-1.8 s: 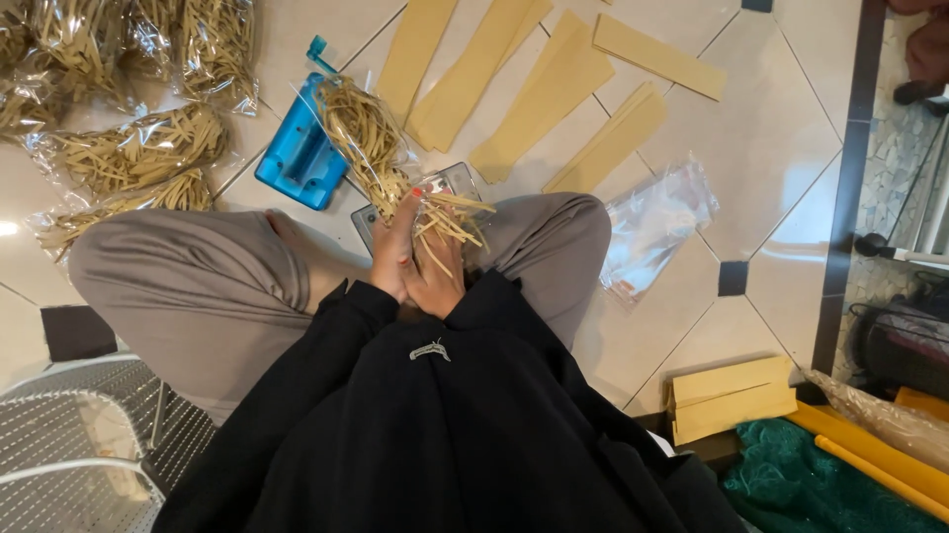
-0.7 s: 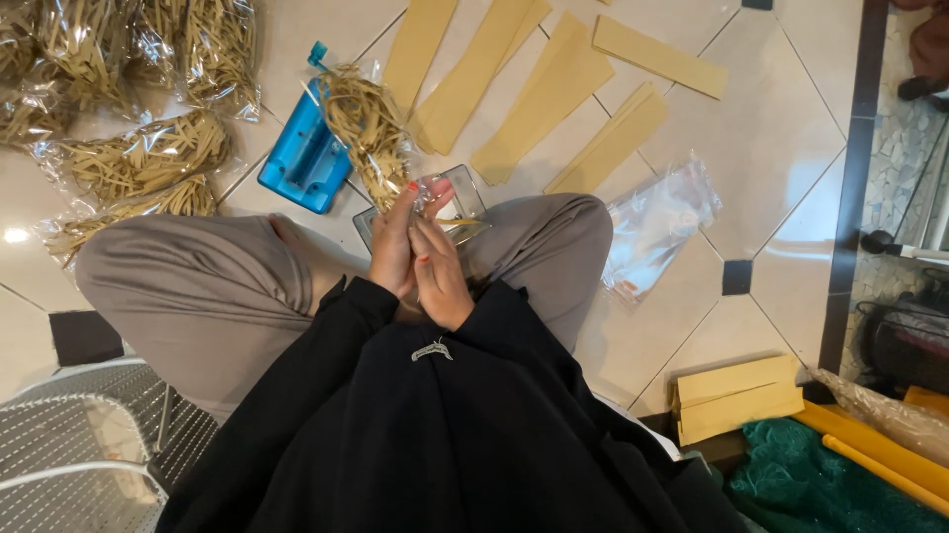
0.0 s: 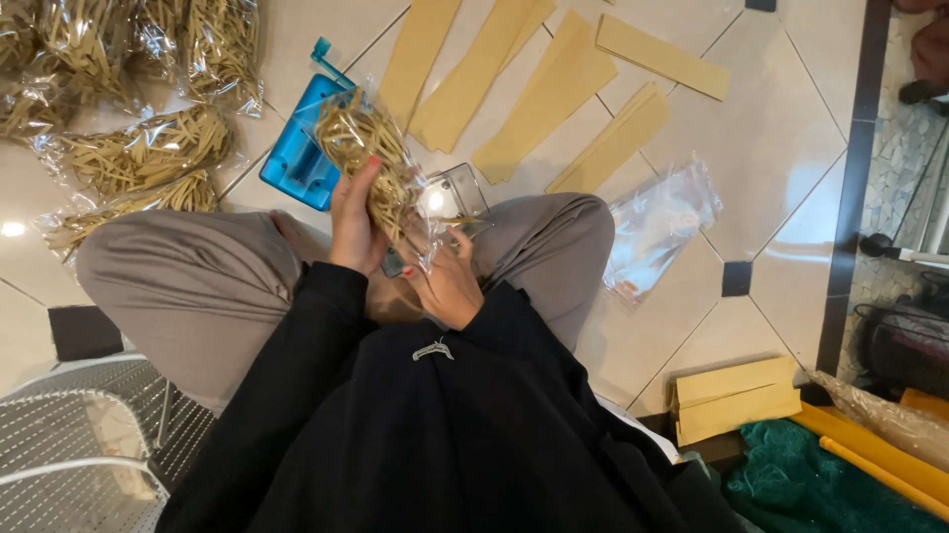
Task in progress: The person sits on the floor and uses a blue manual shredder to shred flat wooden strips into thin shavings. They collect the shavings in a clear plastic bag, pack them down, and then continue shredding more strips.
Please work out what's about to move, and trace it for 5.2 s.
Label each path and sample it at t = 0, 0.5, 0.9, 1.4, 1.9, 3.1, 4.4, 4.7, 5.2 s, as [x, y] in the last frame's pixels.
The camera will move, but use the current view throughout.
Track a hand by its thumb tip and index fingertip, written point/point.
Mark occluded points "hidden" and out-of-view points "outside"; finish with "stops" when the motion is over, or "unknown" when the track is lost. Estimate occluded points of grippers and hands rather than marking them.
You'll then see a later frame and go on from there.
clear plastic bag of tan shreds: [374, 170] [380, 154] [358, 151] [331, 159] [354, 164] [353, 190] [321, 164] [246, 167] [241, 167]
left hand: [381, 154]/[383, 146] [424, 172]/[372, 144] [392, 154]/[353, 132] [345, 147]/[310, 147] [352, 159]/[340, 140] [326, 164]/[349, 142] [345, 164]/[330, 158] [234, 151]/[250, 149] [244, 151]/[253, 157]
right hand: [397, 270]/[392, 241] [405, 265]/[407, 223] [446, 210]/[431, 205] [437, 224]/[435, 220] [465, 217]/[464, 210] [448, 250]/[490, 181] [408, 244]/[395, 234] [446, 255]/[441, 261] [441, 230]/[436, 235]

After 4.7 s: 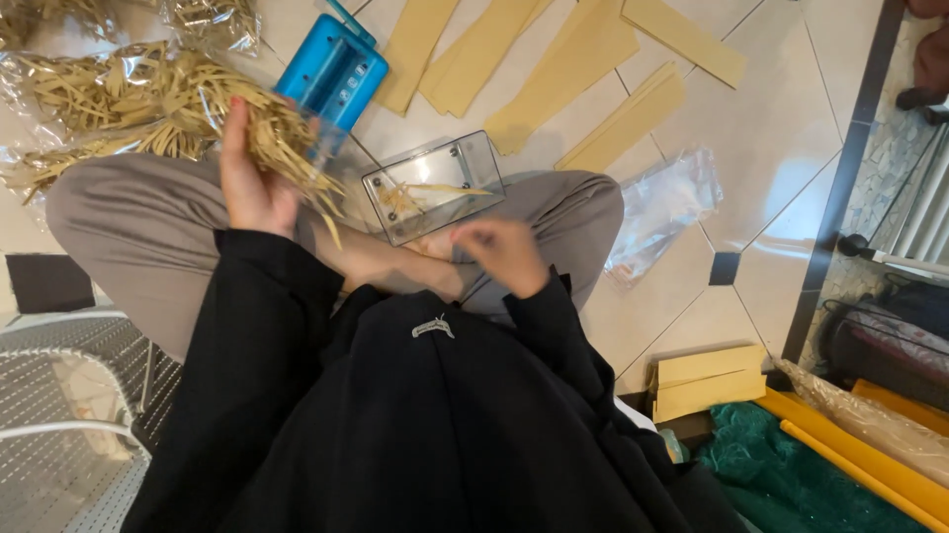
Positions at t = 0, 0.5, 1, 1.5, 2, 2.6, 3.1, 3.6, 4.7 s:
clear plastic bag of tan shreds: [252, 121] [246, 122] [249, 109] [267, 116] [267, 113] [271, 114] [271, 114] [275, 119] [376, 170]
small clump of loose tan shreds: [403, 197] [403, 197] [396, 201] [391, 205] [400, 225] [411, 229] [411, 225] [412, 216] [438, 233]
left hand: [241, 103]/[257, 101] [250, 103]/[259, 110] [262, 100]/[277, 107] [280, 108]/[278, 112] [279, 101]/[272, 108] [284, 103]/[275, 112] [287, 108]/[279, 117] [291, 106]/[287, 112] [370, 140]/[388, 144]
right hand: [458, 234]/[453, 240] [451, 206]/[446, 210] [400, 197]/[402, 193] [399, 204]/[377, 185] [403, 228]/[391, 220] [416, 229]/[411, 221] [418, 225]/[419, 218] [421, 238]/[422, 221] [458, 219]/[438, 228]

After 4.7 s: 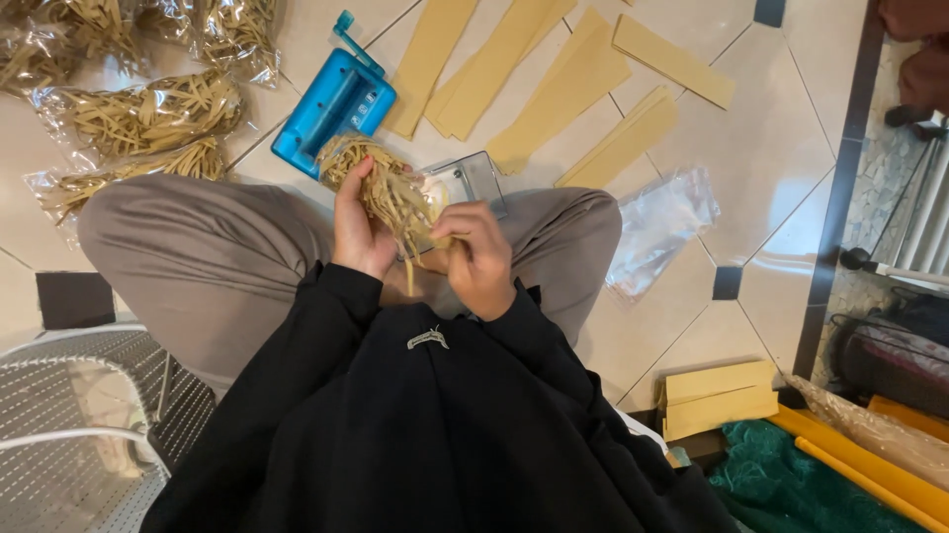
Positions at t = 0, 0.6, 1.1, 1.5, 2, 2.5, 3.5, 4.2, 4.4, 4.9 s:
clear plastic bag of tan shreds: [378, 185] [381, 173] [390, 175] [436, 196] [459, 231] [460, 235] [478, 256] [475, 242] [473, 249] [465, 219]
left hand: [372, 156]/[389, 161] [397, 161]/[406, 166] [431, 186]/[421, 182] [406, 205]/[374, 222] [475, 278]/[466, 198] [462, 281]/[458, 207] [461, 305]/[467, 239] [459, 288]/[457, 233] [459, 284]/[464, 230] [464, 252]/[443, 239]
right hand: [453, 222]/[434, 231] [432, 226]/[422, 232] [434, 243]/[424, 249] [480, 235]/[480, 238] [529, 228]/[503, 209] [523, 242]/[516, 212] [534, 212]/[537, 208] [532, 212]/[532, 211] [531, 235]/[505, 236] [651, 168]/[631, 153]

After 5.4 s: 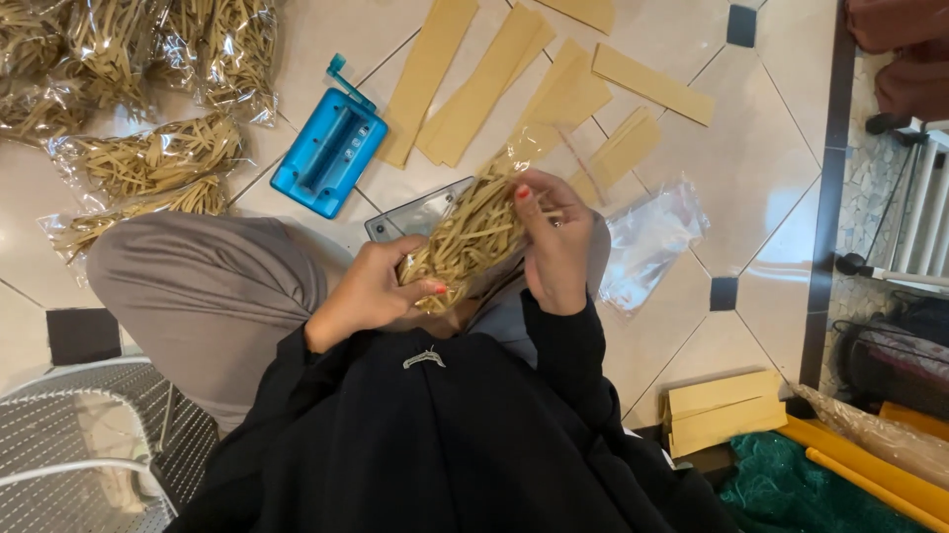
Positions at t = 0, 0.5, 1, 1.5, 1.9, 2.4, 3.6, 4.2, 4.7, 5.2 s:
clear plastic bag of tan shreds: [472, 234] [460, 252] [435, 261] [436, 256] [428, 271] [442, 292] [484, 264] [513, 262] [490, 231] [444, 269]
left hand: [448, 285]/[441, 254] [452, 306]/[441, 227] [423, 270]/[418, 247] [414, 233]/[412, 221] [385, 209]/[377, 211] [410, 229]/[409, 230] [75, 488]/[97, 461] [125, 475]/[121, 474] unknown
right hand: [519, 181]/[520, 178] [507, 190]/[499, 192] [552, 208]/[507, 168] [480, 219]/[449, 214] [484, 223]/[452, 210] [456, 249]/[434, 223] [495, 210]/[478, 189] [533, 205]/[514, 181] [519, 203]/[505, 168] [480, 248]/[447, 223]

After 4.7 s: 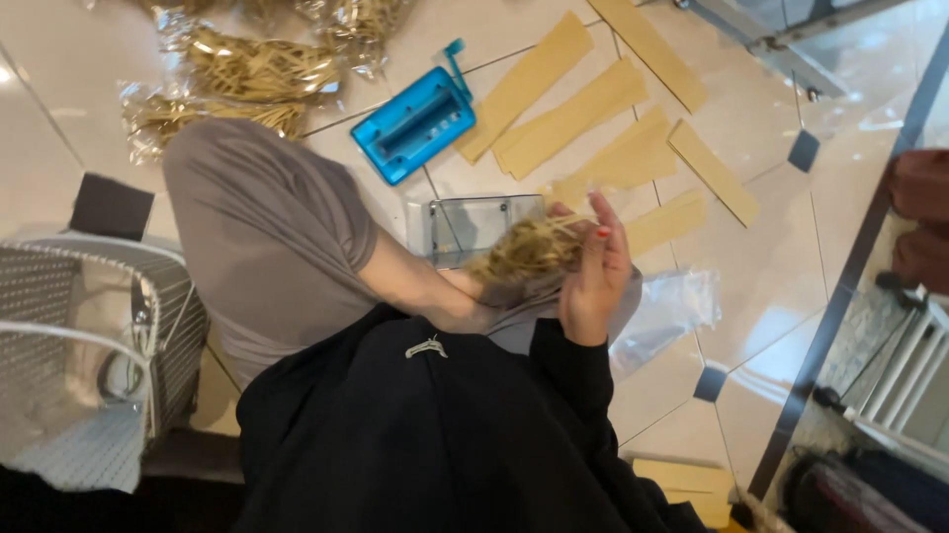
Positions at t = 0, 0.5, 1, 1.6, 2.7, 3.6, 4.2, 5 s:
clear plastic bag of tan shreds: [534, 249] [481, 269] [462, 295] [470, 277] outside stops
blue hand-crank shredder: [414, 126] [414, 126] [414, 126] [414, 126] [433, 121] [515, 229] [500, 231] [500, 231]
flat tan strip: [523, 87] [523, 87] [523, 87] [523, 87] [523, 87] [523, 87] [523, 87] [489, 83]
right hand: [605, 231]/[596, 195] [568, 258]/[539, 224] [580, 280]/[573, 273] [555, 293]/[565, 280] [627, 274]/[622, 272] [633, 268]/[623, 268] stops

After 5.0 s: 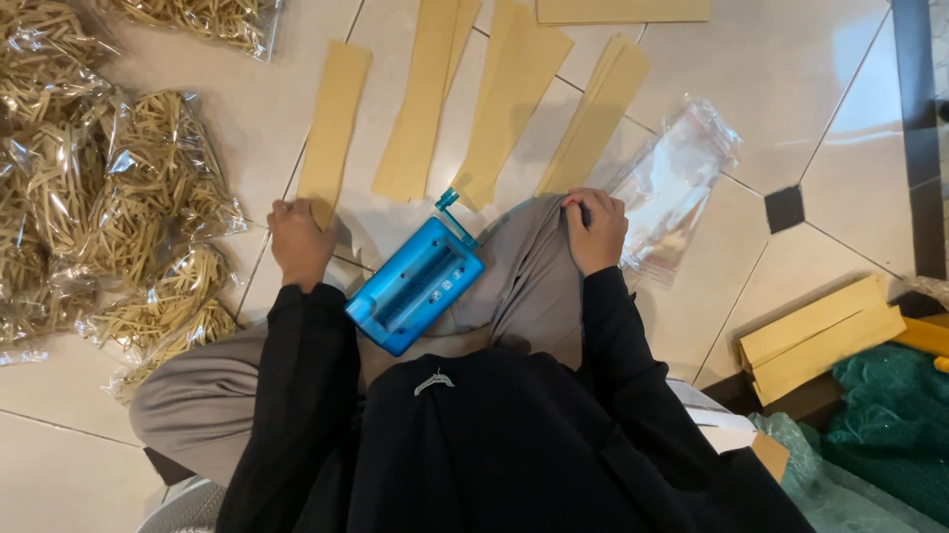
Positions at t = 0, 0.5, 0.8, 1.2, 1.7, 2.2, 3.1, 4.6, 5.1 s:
flat tan strip: [332, 133] [346, 161] [327, 166] [318, 172] [305, 180] [354, 220] [587, 306] [313, 231] [342, 256]
left hand: [329, 227]/[309, 208] [339, 229]/[291, 196] [343, 233]/[293, 220] [342, 242]/[287, 230] [333, 247]/[284, 238] [360, 259]/[338, 241] [534, 329]/[534, 318] [389, 306]/[377, 317] [387, 307]/[375, 313]
right hand: [572, 203]/[565, 210] [573, 203]/[566, 209] [575, 202]/[566, 209] [574, 202]/[566, 209] [578, 204]/[568, 211] [597, 204]/[587, 203] [644, 297]/[637, 284] [498, 290]/[515, 219] [457, 285]/[417, 199]

